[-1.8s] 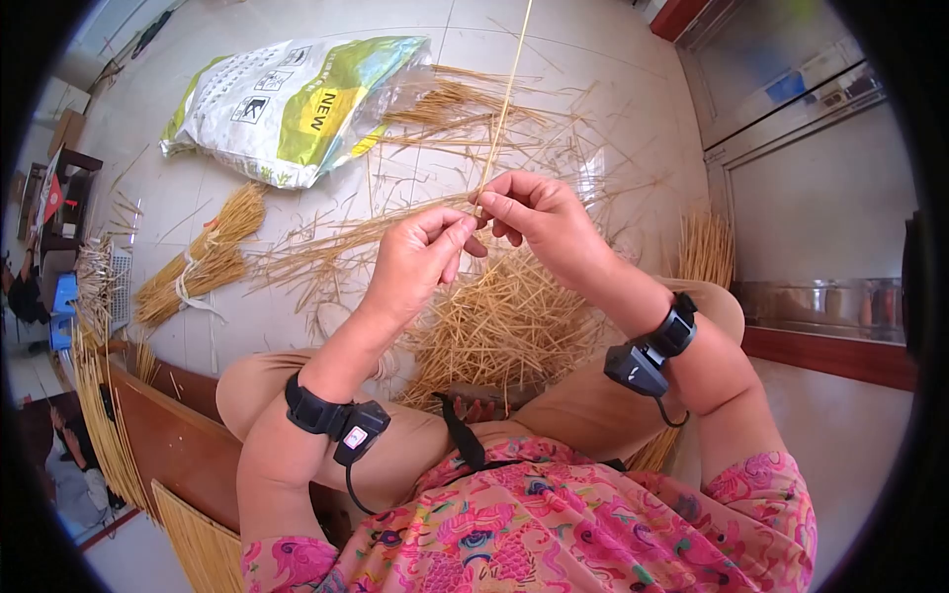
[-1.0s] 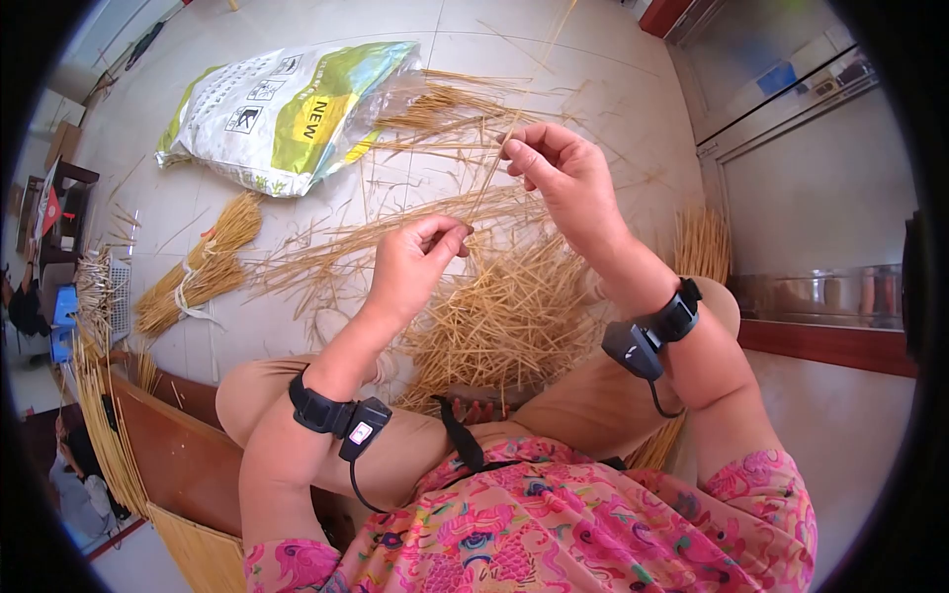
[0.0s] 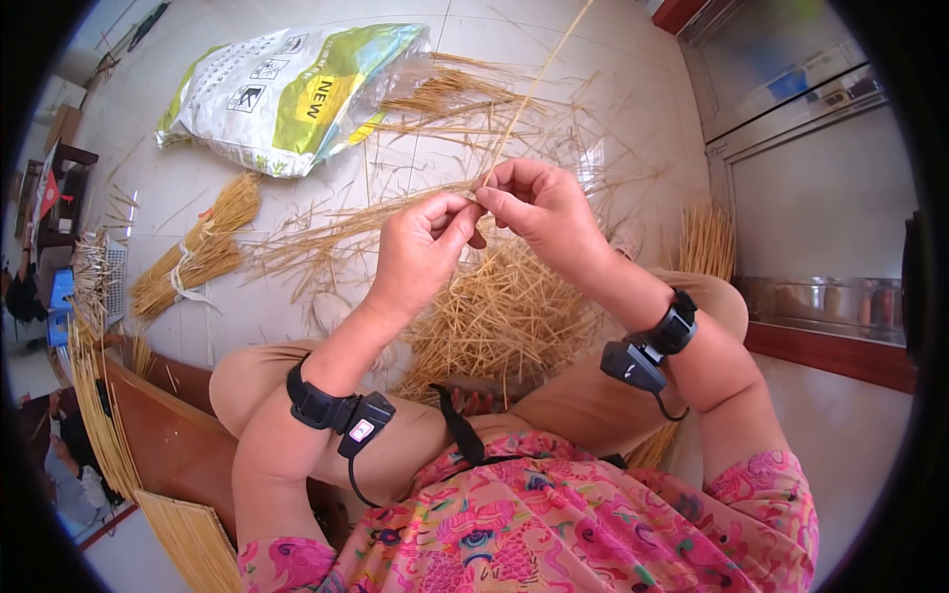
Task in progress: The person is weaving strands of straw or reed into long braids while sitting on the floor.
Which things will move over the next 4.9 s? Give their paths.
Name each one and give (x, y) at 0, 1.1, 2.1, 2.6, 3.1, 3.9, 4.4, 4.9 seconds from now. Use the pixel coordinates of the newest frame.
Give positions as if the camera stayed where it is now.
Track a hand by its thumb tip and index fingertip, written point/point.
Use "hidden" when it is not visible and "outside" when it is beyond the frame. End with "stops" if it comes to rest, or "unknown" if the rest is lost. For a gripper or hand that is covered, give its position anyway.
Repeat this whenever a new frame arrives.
long straw stalk: (513, 123) (499, 132) (497, 132) (489, 130) (517, 125) (532, 129) (498, 126) (495, 124)
left hand: (476, 212)/(480, 218) (473, 214)/(483, 223) (473, 217)/(484, 230) (473, 217)/(487, 229) (486, 231)/(497, 242) (485, 228)/(493, 229) (475, 215)/(483, 220) (472, 213)/(473, 218)
right hand: (482, 194)/(485, 198) (488, 199)/(484, 203) (486, 207)/(484, 205) (497, 179)/(502, 177) (526, 135)/(512, 137) (511, 155)/(506, 161) (494, 225)/(494, 219) (490, 172)/(488, 174)

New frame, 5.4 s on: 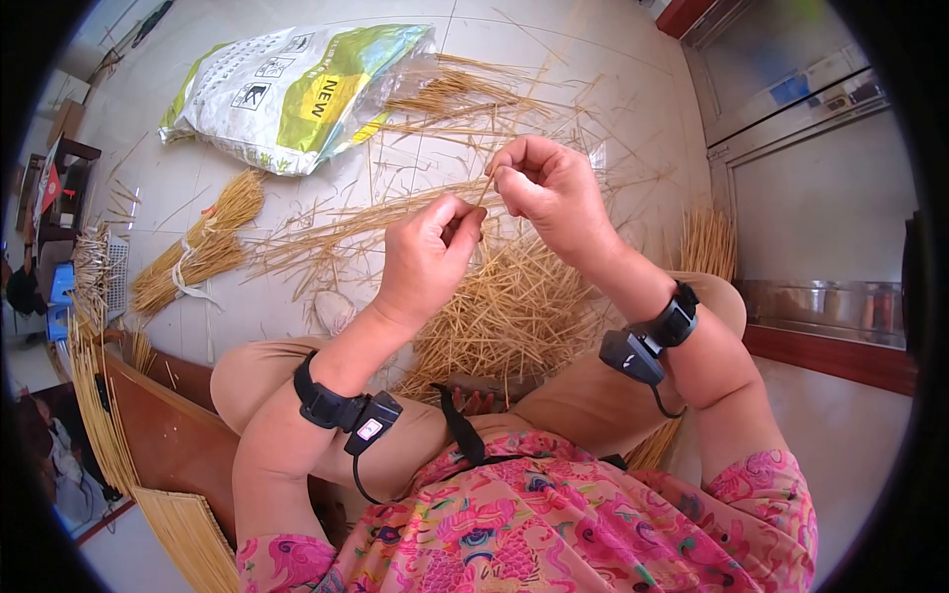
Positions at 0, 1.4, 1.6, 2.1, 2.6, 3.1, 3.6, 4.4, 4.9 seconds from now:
long straw stalk: (519, 129) (501, 129) (503, 127) (515, 127) (458, 131) (494, 130) (501, 131) (495, 132) (438, 148)
left hand: (476, 214)/(471, 222) (480, 212)/(489, 218) (480, 215)/(490, 220) (485, 217)/(495, 220) (466, 200)/(479, 207) (483, 213)/(494, 223) (488, 218)/(501, 229) (489, 224)/(493, 222) (470, 198)/(470, 195)
right hand: (497, 175)/(499, 176) (490, 189)/(496, 193) (495, 191)/(495, 195) (495, 191)/(498, 200) (516, 240)/(527, 235) (493, 195)/(493, 199) (496, 202)/(497, 206) (495, 200)/(496, 200) (487, 216)/(495, 214)

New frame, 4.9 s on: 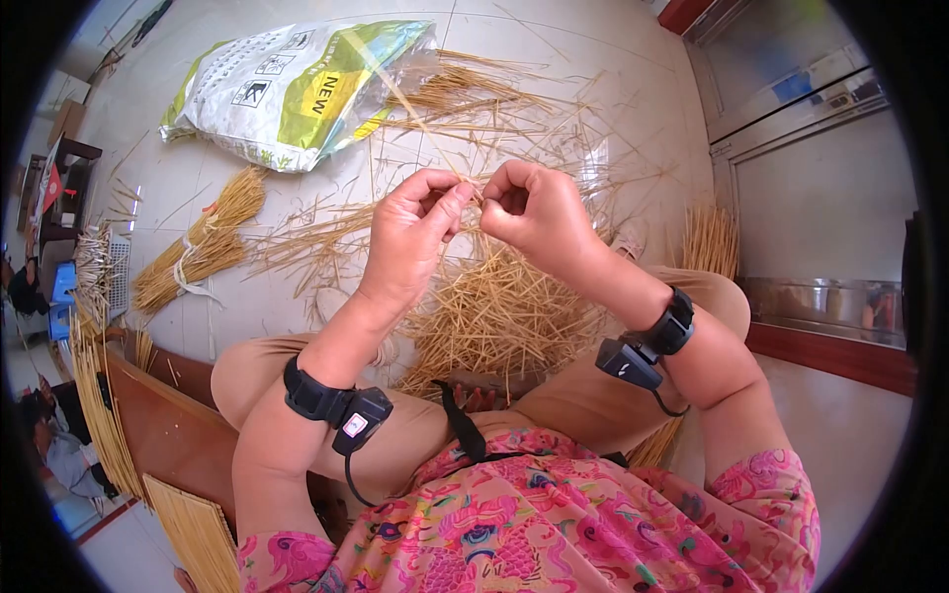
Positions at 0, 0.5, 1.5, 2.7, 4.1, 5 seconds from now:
long straw stalk: (434, 142) (351, 120) (502, 26) (595, 63) (546, 72) (546, 77)
left hand: (467, 193)/(468, 190) (384, 145)/(392, 147) (495, 205)/(490, 182) (418, 146)/(421, 131) (438, 161)/(435, 143) (442, 156)/(441, 146)
right hand: (485, 212)/(494, 210) (515, 212)/(521, 213) (505, 121)/(499, 129) (488, 111)/(480, 107) (460, 139)/(457, 141) (460, 143)/(454, 145)

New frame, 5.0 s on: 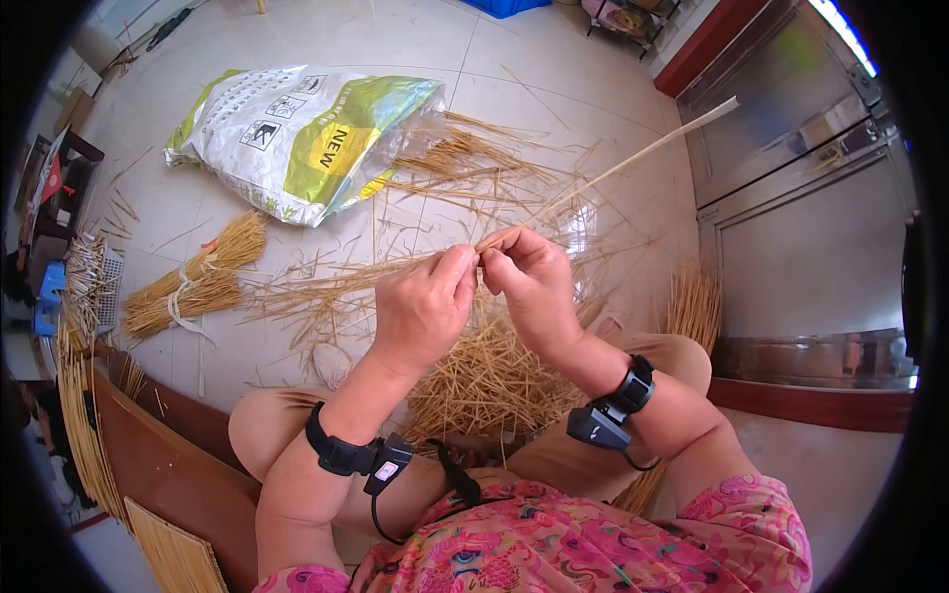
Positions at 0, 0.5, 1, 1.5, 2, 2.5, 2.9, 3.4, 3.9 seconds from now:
long straw stalk: (571, 196) (581, 174) (625, 173) (639, 189) (620, 193) (582, 200) (526, 268) (785, 215) (873, 458)
left hand: (470, 264)/(470, 256) (459, 266)/(458, 263) (452, 276)/(457, 268) (428, 271)/(432, 266) (460, 267)/(464, 240) (467, 271)/(469, 264) (455, 263)/(458, 254) (443, 251)/(434, 197) (457, 245)/(459, 197)
right hand: (487, 252)/(481, 253) (541, 204)/(533, 207) (656, 158)/(648, 163) (742, 155)/(732, 151) (700, 169)/(683, 169) (656, 175)/(639, 182) (514, 323)/(516, 296) (784, 208)/(763, 197) unknown

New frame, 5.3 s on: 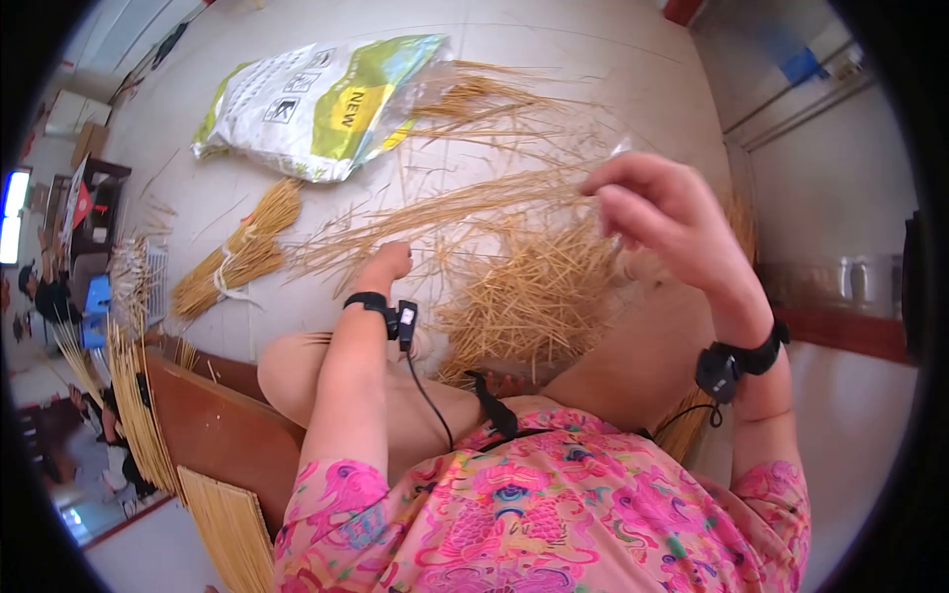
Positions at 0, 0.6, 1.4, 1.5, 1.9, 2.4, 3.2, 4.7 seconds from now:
long straw stalk: hidden hidden hidden hidden hidden (451, 198) (454, 182) (536, 135)
left hand: (410, 262)/(408, 256) (390, 230)/(387, 211) (398, 246)/(400, 239) (401, 241)/(402, 236) (423, 205)/(422, 202) (421, 197)/(423, 192) (402, 160)/(403, 154) (456, 185)/(457, 191)
right hand: (615, 187)/(600, 195) (538, 211)/(540, 196) (528, 214)/(536, 202) (530, 215)/(538, 201) (533, 211)/(540, 198) (537, 212)/(544, 198) (527, 197)/(535, 185) (554, 106)/(551, 125)

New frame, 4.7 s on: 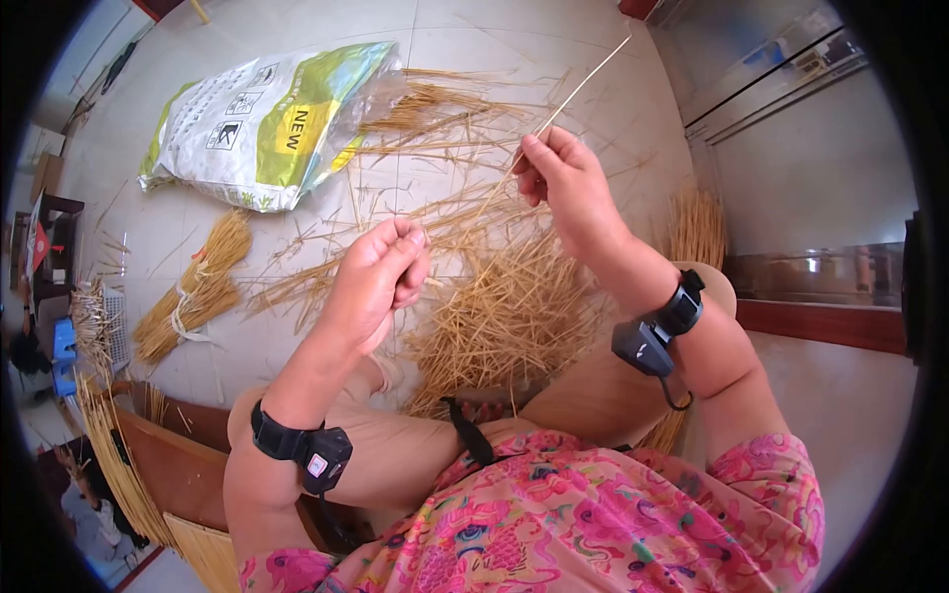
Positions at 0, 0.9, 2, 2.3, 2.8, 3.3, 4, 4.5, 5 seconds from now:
long straw stalk: (507, 175) (471, 140) (482, 143) (480, 143) (440, 145) (460, 145) (457, 149) (407, 163) (503, 138)
left hand: (420, 238)/(422, 244) (451, 247)/(455, 252) (457, 256)/(465, 260) (456, 254)/(463, 258) (441, 241)/(448, 248) (459, 254)/(470, 262) (461, 259)/(473, 262) (438, 239)/(447, 242) (480, 286)/(484, 285)
right hand: (526, 138)/(522, 160) (462, 231)/(458, 233) (470, 240)/(469, 246) (466, 241)/(472, 248) (469, 237)/(475, 238) (466, 239)/(464, 245) (467, 237)/(465, 242) (461, 241)/(469, 247) (486, 176)/(485, 183)

